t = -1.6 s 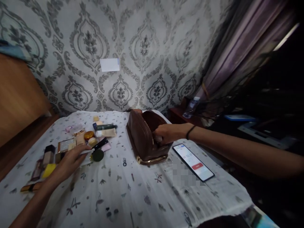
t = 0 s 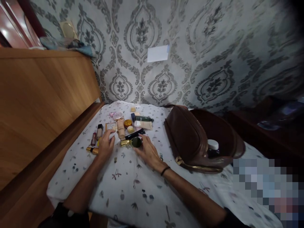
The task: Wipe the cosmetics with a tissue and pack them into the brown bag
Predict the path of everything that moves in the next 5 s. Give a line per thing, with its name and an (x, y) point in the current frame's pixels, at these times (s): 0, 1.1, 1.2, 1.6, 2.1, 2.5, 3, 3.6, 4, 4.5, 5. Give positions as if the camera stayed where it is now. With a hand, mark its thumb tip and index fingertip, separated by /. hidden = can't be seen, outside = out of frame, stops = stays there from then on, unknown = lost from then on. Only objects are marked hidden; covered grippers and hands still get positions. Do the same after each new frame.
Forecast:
beige foundation bottle with black cap: (100, 130) (100, 130) (95, 130) (98, 126) (98, 119) (140, 149) (141, 161) (145, 165) (141, 162) (146, 166) (148, 165)
white tissue: hidden hidden hidden hidden hidden (135, 155) (136, 155) (139, 160) (131, 159) (136, 162) (138, 168)
left hand: (113, 137)/(116, 132) (106, 133)/(110, 131) (95, 130)/(99, 127) (101, 129)/(98, 126) (100, 124)/(96, 117) (140, 152)/(135, 140) (138, 146)/(134, 152) (143, 157)/(140, 148) (132, 145)/(132, 154) (140, 154)/(138, 152) (142, 158)/(142, 151)
right hand: (136, 148)/(137, 136) (134, 146)/(136, 137) (134, 146)/(136, 137) (135, 146)/(136, 137) (139, 143)/(140, 136) (133, 164)/(136, 152) (140, 171)/(139, 154) (141, 167)/(140, 157) (141, 169)/(137, 160) (146, 162)/(143, 166) (147, 162)/(144, 164)

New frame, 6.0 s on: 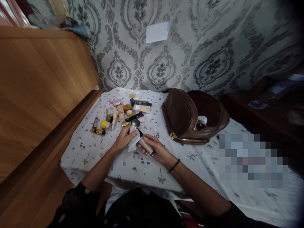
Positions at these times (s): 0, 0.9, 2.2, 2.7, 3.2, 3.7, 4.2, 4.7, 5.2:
beige foundation bottle with black cap: (144, 142) (142, 142) (144, 142) (145, 141) (143, 143) (148, 139) (146, 139) (148, 138) (147, 137)
white tissue: (134, 139) hidden (135, 140) (136, 135) (135, 134) (139, 133) (136, 129) (139, 132) (138, 131)
right hand: (143, 138)/(140, 138) (142, 137)/(140, 138) (144, 137)/(142, 138) (144, 136)/(143, 141) (140, 141)/(140, 144) (145, 136)/(143, 135) (146, 135)/(143, 131) (147, 134)/(146, 130) (148, 133)/(147, 130)

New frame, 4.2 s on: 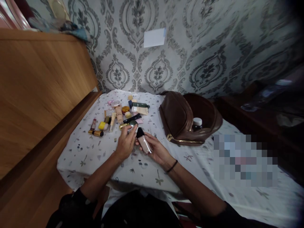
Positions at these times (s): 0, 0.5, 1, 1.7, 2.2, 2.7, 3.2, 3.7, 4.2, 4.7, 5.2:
beige foundation bottle with black cap: (143, 141) (146, 139) (145, 138) (146, 141) (146, 138) (145, 140) (146, 137) (150, 134) (148, 137) (149, 137) (151, 133)
white tissue: (133, 130) (137, 133) (136, 132) (134, 133) (134, 136) (137, 134) (144, 139) (154, 149) (149, 138) (146, 139) (157, 148)
left hand: (134, 134)/(138, 124) (138, 139)/(145, 129) (137, 136)/(141, 129) (139, 134)/(140, 130) (132, 129)/(135, 124) (138, 135)/(139, 130) (143, 144)/(151, 136) (149, 153)/(161, 146) (144, 144)/(152, 134) (142, 141)/(148, 135) (154, 153)/(162, 145)
right hand: (144, 137)/(141, 133) (145, 135)/(144, 132) (145, 134)/(145, 131) (145, 137)/(143, 141) (146, 133)/(142, 134) (144, 135)/(144, 134) (147, 132)/(147, 134) (153, 127)/(148, 132) (149, 129)/(148, 132) (150, 130)/(149, 133) (152, 128)/(149, 133)

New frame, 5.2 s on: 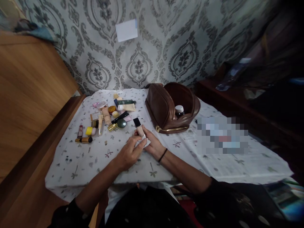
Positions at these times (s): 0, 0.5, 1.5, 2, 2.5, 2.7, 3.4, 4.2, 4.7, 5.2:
beige foundation bottle with black cap: (140, 129) (136, 133) (135, 130) (135, 130) (141, 128) (138, 130) (140, 129) (135, 132) (139, 138) (146, 159)
white tissue: (145, 142) (134, 135) (140, 138) (138, 138) (143, 142) (132, 139) (142, 143) (131, 149) (132, 146) (132, 161)
left hand: (143, 148)/(149, 139) (130, 138)/(134, 129) (135, 142)/(140, 137) (134, 142)/(139, 135) (139, 145)/(143, 142) (136, 139)/(134, 138) (137, 143)/(138, 146) (137, 140)/(139, 135) (141, 151)/(142, 142) (134, 174)/(139, 164)
right hand: (139, 124)/(138, 130) (135, 128)/(136, 129) (137, 126)/(137, 130) (136, 126)/(136, 129) (140, 123)/(138, 128) (139, 125)/(133, 129) (141, 124)/(137, 128) (134, 131)/(133, 127) (139, 146)/(137, 137) (162, 176)/(140, 155)

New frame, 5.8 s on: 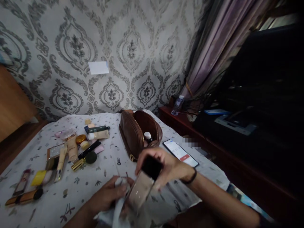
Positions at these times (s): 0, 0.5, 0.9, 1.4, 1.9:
beige foundation bottle with black cap: (144, 182) (154, 121) (152, 122) (151, 124) (150, 126)
dark jar with white lid: (148, 136) (148, 136) (148, 136) (148, 136) (155, 137)
left hand: (127, 188)/(133, 190) (152, 157)/(160, 150) (158, 158)/(164, 149) (151, 155)/(158, 146) (158, 156)/(166, 149)
right hand: (157, 190)/(140, 169) (151, 125)/(155, 119) (150, 126)/(152, 121) (150, 128)/(150, 123) (152, 130)/(149, 125)

